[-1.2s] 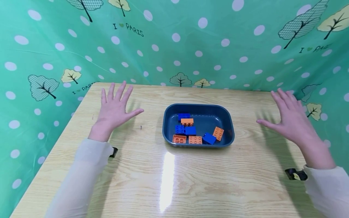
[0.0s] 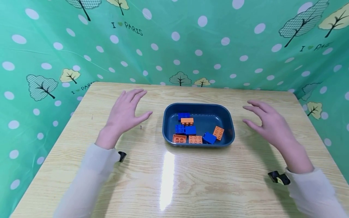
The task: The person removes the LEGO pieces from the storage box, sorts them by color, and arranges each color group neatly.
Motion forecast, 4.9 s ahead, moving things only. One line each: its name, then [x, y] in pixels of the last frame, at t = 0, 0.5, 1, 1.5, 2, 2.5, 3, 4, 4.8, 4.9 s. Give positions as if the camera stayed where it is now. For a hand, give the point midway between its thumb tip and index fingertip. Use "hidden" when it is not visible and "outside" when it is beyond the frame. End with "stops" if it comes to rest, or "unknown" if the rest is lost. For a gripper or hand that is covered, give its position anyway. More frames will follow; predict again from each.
small square blue brick: [190, 130] [190, 130] [190, 130] [190, 130] [190, 130] [190, 130] [190, 130] [190, 128] [193, 124] [195, 124]
left hand: [145, 101] [160, 110] [168, 120] unknown
right hand: [244, 114] [231, 117] [215, 122] [202, 127] [192, 130] [185, 130] [185, 129] [188, 128] [195, 125] [197, 126]

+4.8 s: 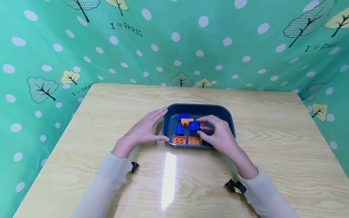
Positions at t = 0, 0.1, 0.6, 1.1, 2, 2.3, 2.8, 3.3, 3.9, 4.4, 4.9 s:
small square blue brick: [194, 126] [196, 126] [213, 128] [230, 120] [235, 115] [235, 117] [231, 118] stops
right hand: [196, 128] [198, 128] [218, 130] [235, 122] [240, 116] [239, 118] [235, 119] [234, 118] [238, 114] [227, 113] [201, 117]

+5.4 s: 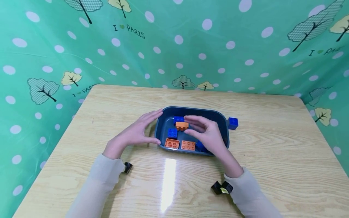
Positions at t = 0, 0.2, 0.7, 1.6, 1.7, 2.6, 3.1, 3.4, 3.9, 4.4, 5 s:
small square blue brick: [173, 133] [173, 133] [173, 133] [171, 134] [171, 134] [172, 132] [176, 129] [178, 129] [188, 125] [202, 121] [217, 116]
right hand: [183, 124] [179, 126] [174, 130] [170, 133] [170, 133] [171, 130] [175, 129] [178, 128] [188, 125] [204, 119] [221, 114]

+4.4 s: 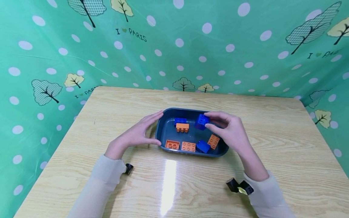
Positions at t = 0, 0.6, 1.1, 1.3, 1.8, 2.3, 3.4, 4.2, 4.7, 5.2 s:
small square blue brick: [202, 122] [217, 117] [230, 116] [235, 116] [243, 116] [247, 117] [244, 124] [242, 125] stops
right hand: [204, 120] [221, 115] [235, 114] [240, 113] [248, 113] [252, 115] [248, 121] [245, 122] [245, 121] [246, 119]

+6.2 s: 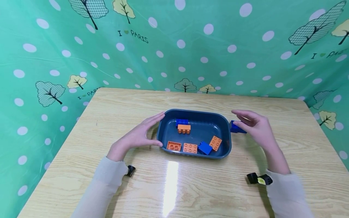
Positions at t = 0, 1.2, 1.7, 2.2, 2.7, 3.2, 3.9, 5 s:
long blue brick: [182, 122] [182, 122] [182, 122] [182, 122] [181, 124] [180, 124] [181, 129] [203, 134]
right hand: [234, 117] [192, 115] [187, 120] [183, 123] [183, 125] [182, 126] [184, 130] [206, 135]

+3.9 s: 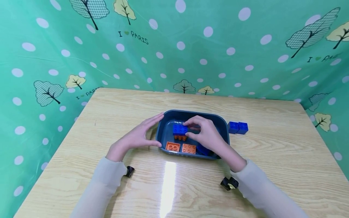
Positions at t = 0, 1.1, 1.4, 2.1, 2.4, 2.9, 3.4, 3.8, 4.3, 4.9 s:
long blue brick: [181, 130] [201, 134] [210, 132] [234, 128] [245, 125] [256, 124] [258, 126] [257, 128] [256, 130] [254, 130]
right hand: [183, 131] [205, 135] [214, 134] [239, 128] [250, 126] [262, 125] [266, 126] [265, 129] [262, 130] [260, 130]

